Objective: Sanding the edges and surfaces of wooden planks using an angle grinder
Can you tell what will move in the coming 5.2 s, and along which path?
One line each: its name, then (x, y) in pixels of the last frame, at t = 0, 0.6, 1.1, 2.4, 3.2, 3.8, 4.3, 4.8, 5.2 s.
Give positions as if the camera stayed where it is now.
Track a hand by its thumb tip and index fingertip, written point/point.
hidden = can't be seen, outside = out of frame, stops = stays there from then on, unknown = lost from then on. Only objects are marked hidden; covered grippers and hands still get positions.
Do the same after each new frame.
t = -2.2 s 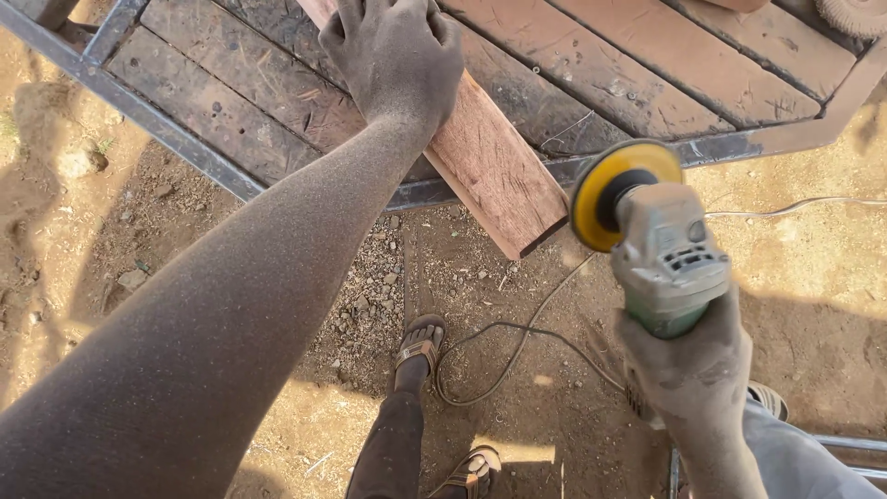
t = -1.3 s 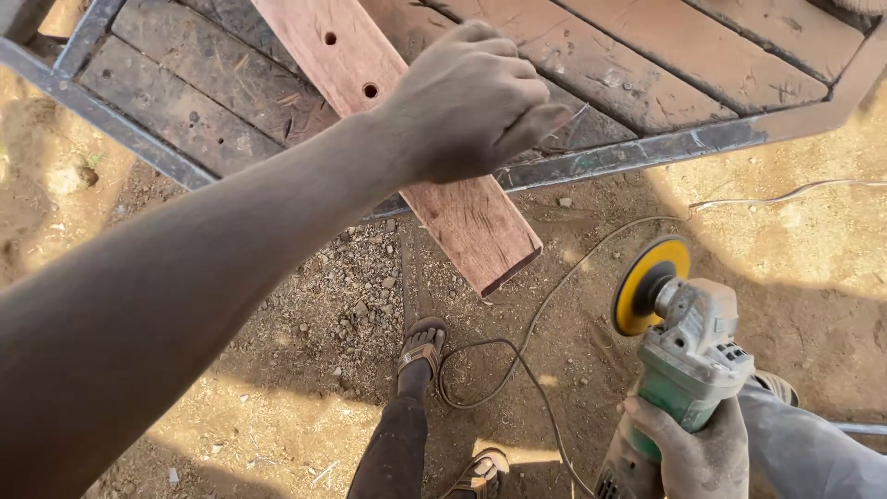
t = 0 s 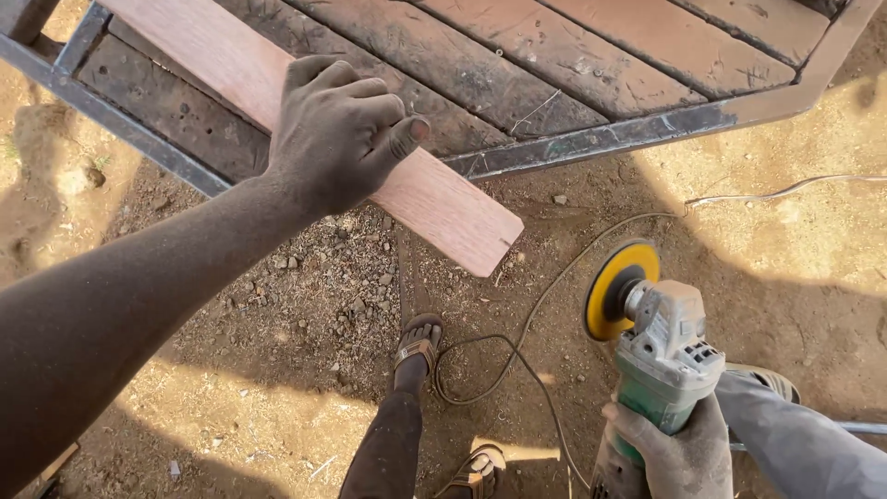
short wooden plank with drilled holes: (284, 97) (281, 96) (283, 104) (280, 97) (277, 96) (281, 90) (272, 89) (262, 73) (251, 69)
green angle grinder with yellow-backed disc: (657, 374) (589, 300) (596, 272) (564, 276) (591, 273) (595, 269) (556, 279) (574, 261) (598, 250)
left hand: (427, 122)/(387, 144) (369, 43)/(336, 97) (367, 46)/(336, 99) (372, 44)/(341, 98) (365, 45)/(333, 101) (365, 47)/(342, 101) (365, 45)/(338, 100) (371, 42)/(345, 100) (370, 45)/(345, 100)
right hand: (607, 401)/(634, 392) (556, 348)/(591, 307) (562, 317)/(593, 277) (536, 321)/(582, 278) (551, 321)/(598, 285) (567, 323)/(623, 251) (532, 328)/(575, 272) (545, 311)/(594, 264) (570, 302)/(616, 269)

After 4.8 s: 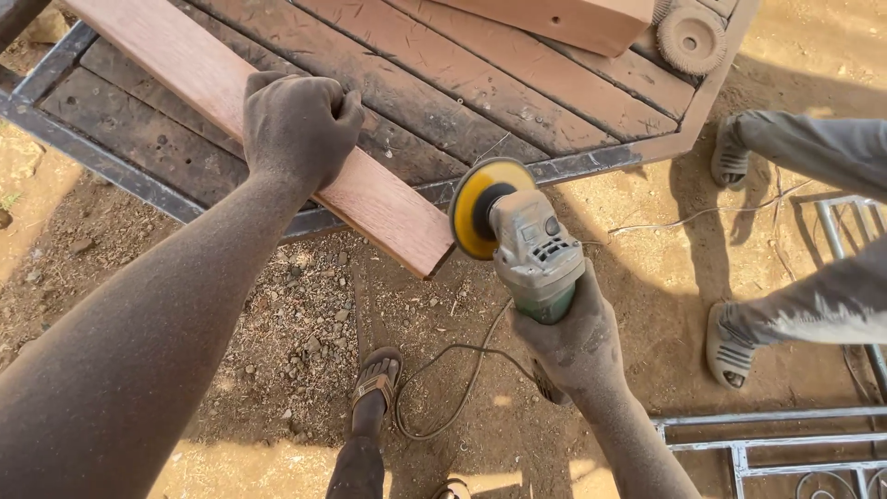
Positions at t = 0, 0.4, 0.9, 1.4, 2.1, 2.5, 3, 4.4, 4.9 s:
short wooden plank with drilled holes: (256, 111) (245, 107) (262, 120) (262, 119) (262, 117) (264, 115) (269, 116) (247, 83) (220, 17)
green angle grinder with yellow-backed disc: (535, 269) (553, 259) (551, 276) (534, 288) (558, 264) (525, 303) (529, 303) hidden hidden
left hand: (357, 90)/(333, 137) (355, 92)/(331, 136) (354, 93)/(331, 134) (353, 92)/(333, 135) (352, 90)/(326, 136) (354, 92)/(330, 135) (354, 88)/(331, 134) (351, 89)/(336, 118) (385, 90)/(343, 102)
right hand: (516, 312)/(551, 271) (535, 304)/(568, 275) (527, 321)/(562, 278) (520, 332)/(556, 299) (542, 312)/(573, 281) (516, 346)/(548, 302) (517, 346)/(547, 301) unknown

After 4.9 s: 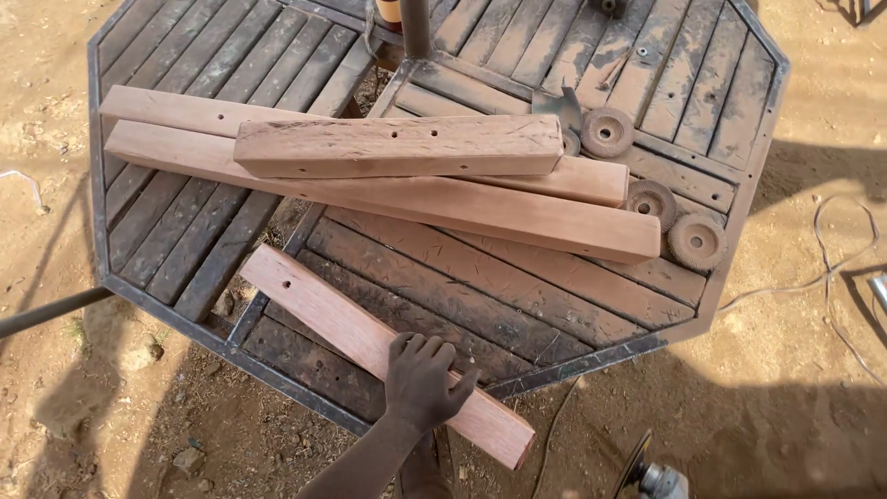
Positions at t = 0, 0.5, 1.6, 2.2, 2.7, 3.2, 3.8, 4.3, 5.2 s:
short wooden plank with drilled holes: (381, 349) (381, 292) (393, 269) (393, 269) (393, 269) (393, 269) (399, 270) (405, 259) (445, 253)
green angle grinder with yellow-backed disc: hidden outside (556, 478) (636, 454) (596, 457) (538, 432) (553, 449) (580, 475) (584, 462)
left hand: (478, 369)/(448, 369) (413, 326)/(447, 294) outside/(484, 484) (508, 447)/(512, 388) (443, 382)/(438, 372) (376, 346)/(371, 318) (388, 294)/(400, 244) (388, 276)/(413, 233) (396, 276)/(410, 218)

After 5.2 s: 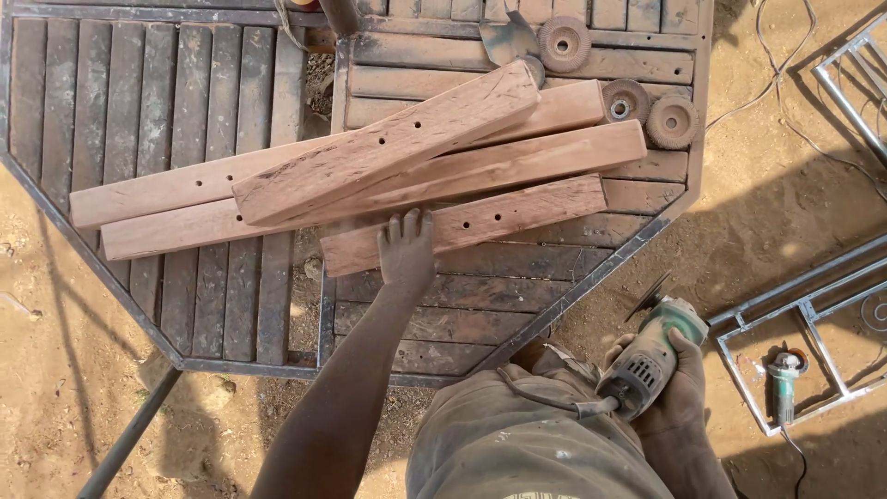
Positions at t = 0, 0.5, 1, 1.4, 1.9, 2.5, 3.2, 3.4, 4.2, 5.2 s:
green angle grinder with yellow-backed disc: (651, 356) (648, 350) (645, 351) (633, 334) (506, 298) (456, 322) (449, 327) (448, 330) stops
yellow flap disc: (672, 122) (672, 122) (672, 122) (672, 122) (672, 122) (672, 122) (672, 122) (672, 122) (672, 122) (686, 98)
left hand: (437, 264)/(427, 211) (446, 243)/(440, 271) (444, 238)/(454, 252) (610, 347)/(615, 364) (509, 349)/(485, 319) (456, 371)/(431, 346) (448, 369)/(417, 344) (452, 369)/(419, 340) (424, 337)/(398, 326) (699, 206)/(675, 206)
right hand: (666, 330)/(643, 332) (667, 325)/(639, 327) (663, 327)/(635, 323) (658, 324)/(602, 302) (567, 378)/(576, 358) (626, 390)/(626, 387) (621, 388)/(621, 387) (619, 385)/(621, 382) (636, 360)/(644, 354) (692, 98)/(701, 63)

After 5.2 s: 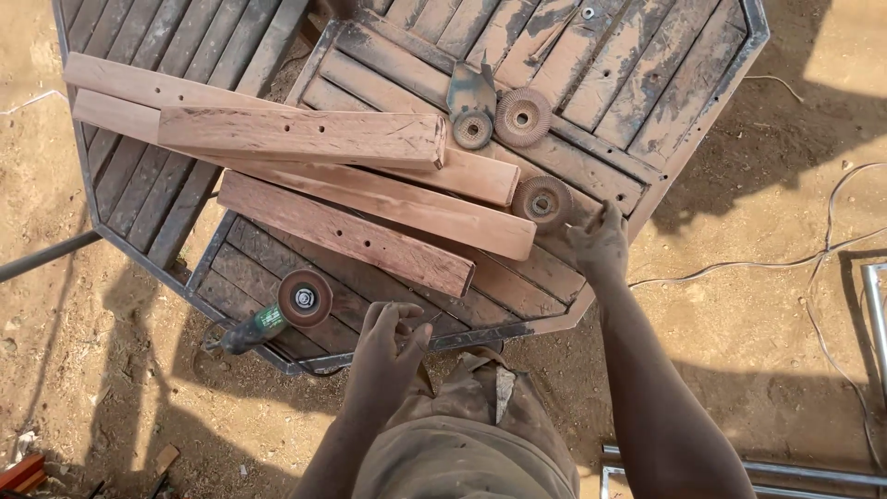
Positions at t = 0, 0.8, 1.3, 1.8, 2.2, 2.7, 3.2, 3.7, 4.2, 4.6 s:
yellow flap disc: (599, 227) (516, 269) (523, 284) (506, 251) (526, 257) (526, 257) (526, 245) (546, 229) (597, 184) (597, 180)
left hand: (427, 331)/(422, 319) (481, 280)/(489, 267) (485, 276)/(487, 270) (475, 274)/(471, 266) (477, 277)/(491, 276) (488, 284)/(493, 280) (491, 274)/(493, 268) (452, 296)/(444, 293) (436, 283)/(434, 286) (445, 266)/(446, 274)
right hand: (577, 231)/(608, 202) (553, 279)/(552, 226) (545, 257)/(538, 229) (539, 264)/(532, 241) (561, 263)/(550, 242) (563, 262)/(552, 238) (567, 259)/(560, 243) (561, 235)/(560, 236) (572, 204)/(574, 218) (562, 229)/(567, 231)

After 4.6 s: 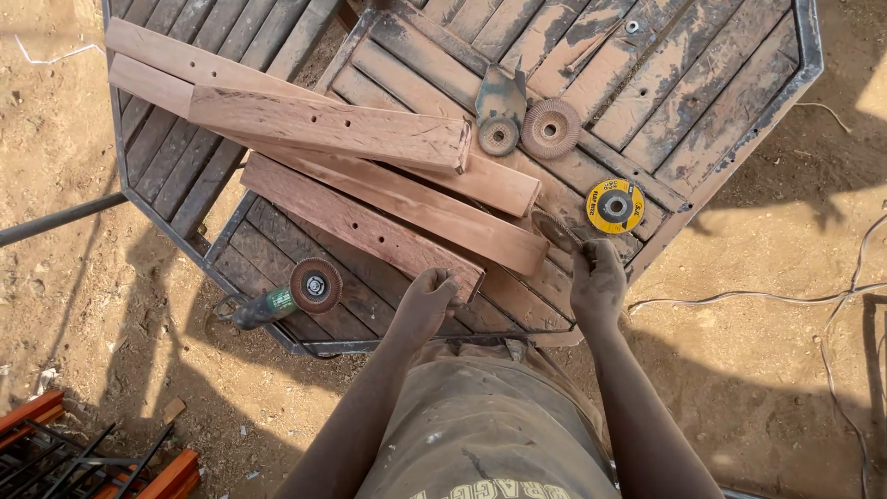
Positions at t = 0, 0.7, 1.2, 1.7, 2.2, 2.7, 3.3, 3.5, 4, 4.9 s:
orange and black flap disc: (557, 231) (535, 246) (542, 242) (559, 235) (576, 235) stops
orange and white flap disc: (550, 129) (550, 129) (550, 129) (550, 129) (554, 126) (575, 153) (503, 203) (503, 209) (481, 238) (457, 268)
left hand: (455, 277)/(455, 284) (508, 247)/(520, 239) (498, 250)/(517, 244) (479, 250)/(487, 249) (423, 258)/(433, 266) (434, 255)/(441, 263) (468, 213)/(479, 206) (461, 221)/(474, 214) (434, 209)/(451, 204) (431, 221)/(448, 222)
right hand: (576, 252)/(581, 255) (576, 263)/(577, 248) (581, 250)/(590, 229) (586, 242)/(597, 224) (548, 184)/(543, 147) (557, 181)/(572, 170) (536, 216)/(526, 218) (538, 222)/(533, 227) (481, 277)/(484, 268) (483, 287)/(483, 283)

